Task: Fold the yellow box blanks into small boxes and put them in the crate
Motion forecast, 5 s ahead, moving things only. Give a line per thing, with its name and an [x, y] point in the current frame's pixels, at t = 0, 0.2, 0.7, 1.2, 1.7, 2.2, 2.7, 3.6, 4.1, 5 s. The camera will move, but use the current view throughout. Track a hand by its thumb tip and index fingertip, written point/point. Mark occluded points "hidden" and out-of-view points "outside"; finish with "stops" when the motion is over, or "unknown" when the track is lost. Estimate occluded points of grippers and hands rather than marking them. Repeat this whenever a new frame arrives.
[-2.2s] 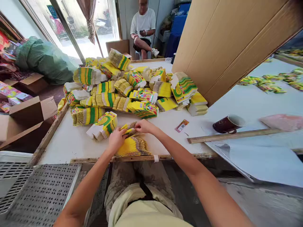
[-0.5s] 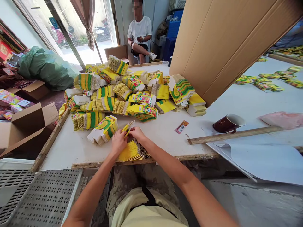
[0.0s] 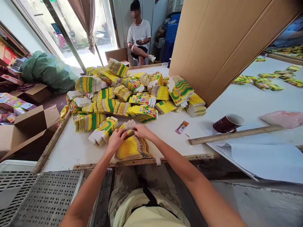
left hand: [125, 132]/[126, 130] [121, 134]/[124, 131] [122, 137]/[125, 136] [122, 137]/[124, 134] [124, 137]/[124, 133] [124, 137]/[124, 133] [124, 137]/[125, 134] [125, 136]/[126, 136] [125, 137]/[126, 137] [125, 134]/[125, 136]
right hand: [132, 133]/[132, 132] [141, 141]/[138, 141] [136, 130]/[131, 127] [136, 129]/[135, 132] [138, 132]/[135, 132] [136, 133]/[133, 133] [134, 134]/[132, 134] [135, 136]/[132, 135] [138, 132]/[138, 133] unknown

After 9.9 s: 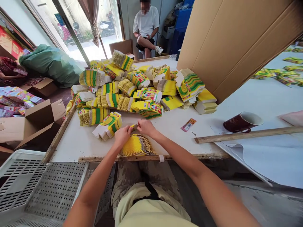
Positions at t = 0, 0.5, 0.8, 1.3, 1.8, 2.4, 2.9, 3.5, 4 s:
stack of yellow box blanks: [135, 143] [134, 143] [135, 142] [133, 143] [134, 143] [134, 133] [137, 133] [133, 134] [137, 133]
left hand: [131, 128]/[130, 129] [129, 128]/[130, 128] [129, 129]/[130, 128] [117, 134]/[122, 130] [119, 144]/[121, 132] [125, 131]/[123, 129] [121, 128]/[122, 131] [124, 162]/[124, 166] [131, 174]/[129, 169]
right hand: [138, 126]/[138, 124] [127, 127]/[129, 126] [132, 126]/[134, 125] [142, 133]/[139, 131] [144, 144]/[142, 129] [140, 131]/[141, 124] [140, 122]/[144, 121] [139, 135]/[136, 127] [151, 177]/[148, 171]

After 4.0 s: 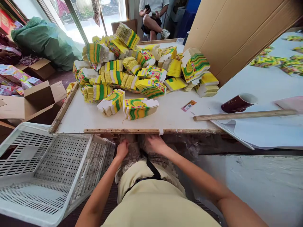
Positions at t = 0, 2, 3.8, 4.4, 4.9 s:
white plastic crate: [48, 170] [48, 170] [48, 170] [47, 173] [60, 176]
left hand: [131, 147]/[129, 144] [131, 154]/[128, 151] unknown

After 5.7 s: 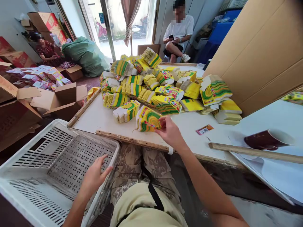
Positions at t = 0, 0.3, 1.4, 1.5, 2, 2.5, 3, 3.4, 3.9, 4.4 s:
small yellow box: hidden [130, 141] [132, 131] [136, 134] [148, 134] [137, 142] [137, 149] [138, 153] [134, 145] [135, 143]
left hand: [112, 167]/[110, 157] [130, 139]/[133, 131] [127, 132]/[130, 128] [134, 134]/[134, 130] [147, 133]/[145, 133] [128, 138]/[127, 135] [140, 154]/[136, 142] [139, 154]/[138, 143] [133, 147]/[132, 139] [139, 146]/[132, 137]
right hand: [155, 129]/[158, 122] [140, 151]/[139, 142] [139, 135]/[135, 130] [143, 137]/[138, 132] [160, 135]/[153, 134] [147, 144]/[144, 143] [141, 149]/[146, 129] [141, 144]/[134, 137] [140, 145]/[134, 138] [141, 145]/[137, 141]

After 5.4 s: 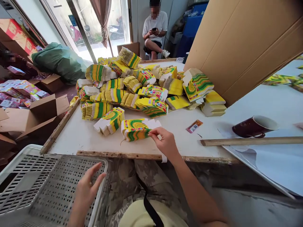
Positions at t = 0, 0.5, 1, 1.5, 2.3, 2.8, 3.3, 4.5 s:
small yellow box: [102, 179] [91, 187] stops
small piece of white tape: [164, 158] [164, 158] [164, 158] [165, 159] [147, 161] [139, 160] stops
left hand: [104, 174]/[101, 166] [143, 173]/[145, 168] [145, 176]/[146, 173] [156, 171]/[156, 169] [145, 163]/[144, 166] [138, 158]/[136, 160] [137, 158]/[136, 163] [137, 160]/[133, 157]
right hand: [149, 134]/[148, 135] [152, 138]/[154, 141] [163, 143]/[160, 144] [165, 155]/[165, 157] [155, 162]/[149, 152] [149, 162]/[136, 155] [148, 165]/[136, 161] [142, 177]/[136, 159]

